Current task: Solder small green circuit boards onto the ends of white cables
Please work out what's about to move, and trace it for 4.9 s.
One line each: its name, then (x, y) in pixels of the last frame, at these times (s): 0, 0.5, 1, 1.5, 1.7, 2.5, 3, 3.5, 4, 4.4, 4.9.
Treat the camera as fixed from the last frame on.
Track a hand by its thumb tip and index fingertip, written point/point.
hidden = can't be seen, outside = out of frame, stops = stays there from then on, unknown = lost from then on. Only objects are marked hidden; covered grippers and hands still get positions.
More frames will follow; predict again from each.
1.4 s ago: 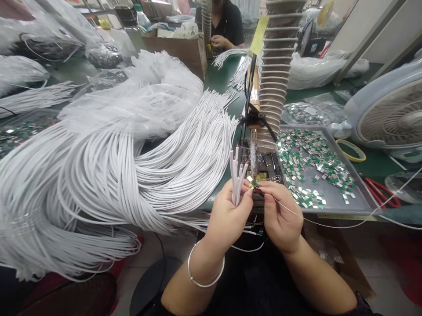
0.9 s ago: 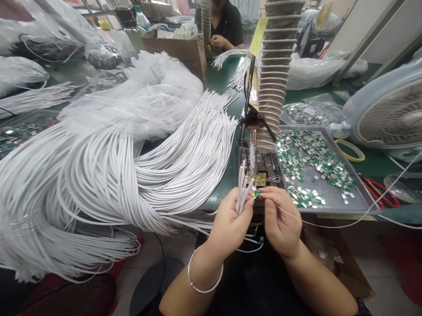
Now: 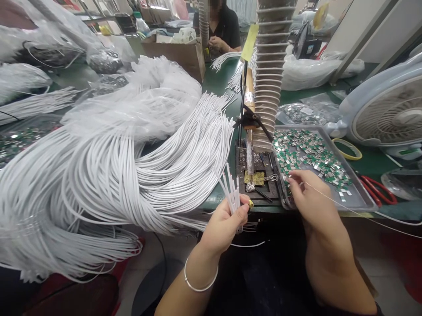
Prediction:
small bunch of white cables: (233, 197) (235, 196) (233, 197) (234, 194) (237, 193) (238, 193) (236, 187) (236, 182) stops
solder wire: (338, 205) (334, 202) (336, 211) (312, 229) (305, 225) (302, 220) (303, 242) (299, 228) stops
small green circuit board: hidden hidden (291, 183) (264, 196) (258, 194) (257, 194) (255, 190) (255, 186) stops
left hand: (250, 205)/(247, 205) (244, 205)/(247, 199) (247, 202)/(246, 202) (250, 197)/(247, 203) (252, 196)/(252, 198) (253, 199)/(252, 207) (250, 193)/(250, 195) (249, 190)/(250, 193) (249, 189)/(249, 189) (249, 189)/(249, 192) (249, 191)/(249, 193)
right hand: (291, 179)/(287, 176) (288, 179)/(283, 176) (296, 182)/(291, 180) (271, 200)/(268, 199) (266, 199)/(262, 198) (264, 199)/(261, 200) (274, 208)/(271, 191) (266, 202)/(258, 195) (263, 200)/(256, 192) stops

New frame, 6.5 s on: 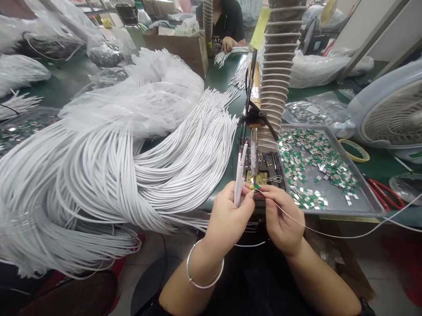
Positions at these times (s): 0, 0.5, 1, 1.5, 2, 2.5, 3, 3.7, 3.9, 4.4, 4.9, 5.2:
small bunch of white cables: (239, 181) (238, 181) (237, 183) (231, 197) (235, 198) (235, 196) (235, 199) (240, 200) (240, 200) (240, 197) (239, 190) (239, 186)
solder wire: (305, 226) (304, 226) (304, 226) (314, 234) (350, 212) (348, 201) (353, 206) (311, 235) (309, 233) (305, 238) (306, 241) (305, 232)
small green circuit board: (255, 185) (254, 183) (254, 185) (250, 196) hidden hidden hidden hidden hidden hidden hidden hidden
small green circuit board: hidden hidden hidden hidden hidden hidden (302, 182) (260, 198) (258, 197) (258, 198) (256, 191) (257, 188)
left hand: (251, 191)/(250, 197) (250, 191)/(250, 194) (251, 192)/(250, 196) (244, 198)/(250, 206) (249, 204)/(249, 204) (250, 201)/(250, 200) (253, 200)/(246, 200) (255, 199)/(257, 203) (255, 200)/(256, 201) (253, 200)/(254, 201) (251, 194)/(253, 195) (251, 191)/(253, 191)
right hand: (268, 202)/(260, 196) (266, 199)/(259, 193) (266, 200)/(258, 196) (277, 209)/(269, 202) (302, 182)/(297, 178) (301, 177)/(297, 176) (312, 174)/(303, 171) (268, 202)/(265, 200) (266, 201)/(263, 201) (269, 203)/(263, 197) (270, 208)/(266, 200) (267, 203)/(261, 198)

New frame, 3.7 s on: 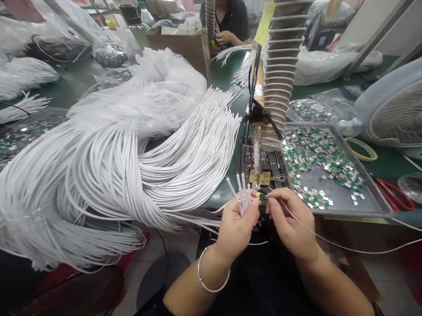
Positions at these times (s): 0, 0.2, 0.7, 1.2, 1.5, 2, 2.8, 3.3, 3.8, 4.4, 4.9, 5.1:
small bunch of white cables: (243, 198) (243, 198) (243, 196) (242, 189) (242, 185) (243, 183) (242, 183) (244, 189) (244, 192) (241, 188) (241, 180) (241, 178)
solder wire: (316, 234) (313, 233) (310, 238) (310, 240) (309, 232) (308, 229) (309, 231) (312, 232) (306, 240) (310, 225) (309, 222) (309, 221)
small green circuit board: (263, 197) (261, 196) (261, 197) (260, 190) (260, 187) (261, 185) (262, 185) (261, 190) (258, 199) (257, 191) (256, 184) (255, 182)
left hand: (258, 198)/(260, 202) (258, 199)/(259, 200) (256, 199)/(257, 200) (254, 193)/(256, 194) (254, 190)/(256, 190) (255, 188)/(257, 187) (255, 189)/(257, 188) (256, 195)/(257, 196) (256, 200)/(257, 206) (255, 197)/(252, 206) (256, 191)/(252, 197) (256, 189)/(253, 195)
right hand: (272, 201)/(268, 199) (270, 200)/(266, 200) (272, 202)/(266, 196) (273, 207)/(269, 199) (270, 202)/(264, 197) (269, 199)/(263, 193) (268, 198)/(262, 192) (277, 202)/(268, 191) (267, 203)/(260, 201) (274, 205)/(268, 198) (273, 200)/(265, 195) (272, 199)/(265, 194)

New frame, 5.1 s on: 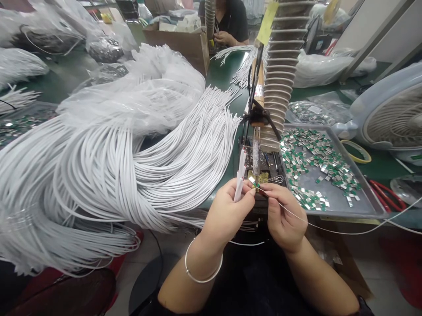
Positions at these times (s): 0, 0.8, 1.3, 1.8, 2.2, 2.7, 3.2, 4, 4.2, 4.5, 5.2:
small bunch of white cables: (239, 179) (239, 179) (239, 185) (243, 193) (229, 203) (232, 200) (233, 198) (239, 191) (241, 191) (242, 193) (241, 196)
solder wire: (307, 223) (307, 223) (307, 228) (308, 235) (326, 256) (362, 213) (351, 214) (337, 236) (328, 234) (320, 228) (316, 226)
small green circuit board: (254, 183) (254, 182) (255, 189) (257, 197) (246, 208) hidden hidden hidden hidden hidden hidden
small green circuit board: hidden hidden hidden hidden hidden hidden hidden (277, 200) (267, 198) (263, 196) (261, 196)
left hand: (255, 190)/(251, 196) (255, 188)/(250, 195) (255, 195)/(250, 201) (255, 201)/(254, 205) (245, 204)/(247, 212) (254, 207)/(252, 204) (245, 197)/(246, 195) (259, 195)/(251, 195) (260, 194)/(254, 197) (260, 196)/(257, 198) (261, 198)/(258, 199)
right hand: (270, 201)/(264, 196) (268, 199)/(261, 193) (268, 205)/(261, 200) (270, 211)/(261, 206) (282, 224)/(273, 216) (302, 181)/(299, 177) (300, 179)/(294, 178) (286, 202)/(283, 199) (276, 203)/(274, 200) (270, 200)/(267, 199) (268, 200)/(266, 201)

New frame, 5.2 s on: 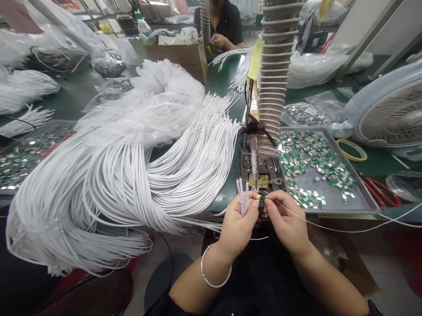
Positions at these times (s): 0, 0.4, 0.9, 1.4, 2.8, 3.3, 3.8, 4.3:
small bunch of white cables: (243, 198) (240, 192) (241, 189) (241, 188) (243, 193) (241, 188) (241, 184) (241, 184)
solder wire: (310, 223) (310, 246) (306, 232) (304, 230) (304, 237) (305, 229) stops
small green circuit board: (261, 198) (259, 193) (259, 191) (260, 189) (258, 199) (256, 190) (255, 186) (255, 186)
left hand: (261, 200)/(258, 200) (258, 194)/(254, 196) (258, 192)/(254, 192) (257, 192)/(254, 192) (256, 200)/(258, 204) (255, 196)/(253, 199) (253, 191)/(253, 194) (254, 191)/(253, 194)
right hand: (267, 201)/(265, 203) (279, 209)/(274, 194) (270, 206)/(262, 199) (269, 204)/(261, 196) (266, 202)/(261, 201) (271, 204)/(264, 195) (269, 203)/(261, 198) (269, 203)/(261, 197)

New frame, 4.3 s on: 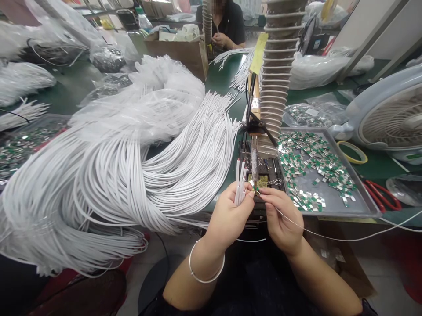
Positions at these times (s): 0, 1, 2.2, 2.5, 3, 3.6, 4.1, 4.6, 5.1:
small bunch of white cables: (239, 184) (238, 207) (238, 195) (241, 197) (242, 200) (242, 193) (241, 190) stops
solder wire: (304, 229) (325, 241) (320, 236) (312, 236) (311, 235) (310, 240) (307, 233) stops
small green circuit board: hidden hidden (271, 198) (261, 199) (261, 199) (260, 194) (259, 191) stops
left hand: (253, 191)/(252, 195) (244, 204)/(250, 205) (254, 197)/(251, 200) (258, 199)/(255, 201) (257, 202)/(257, 202) (256, 197)/(254, 198) (256, 193)/(254, 193) stops
right hand: (268, 205)/(260, 198) (287, 212)/(279, 203) (279, 203)/(276, 202) (268, 205)/(264, 200) (268, 205)/(264, 202) (277, 210)/(270, 200) (271, 208)/(261, 200) stops

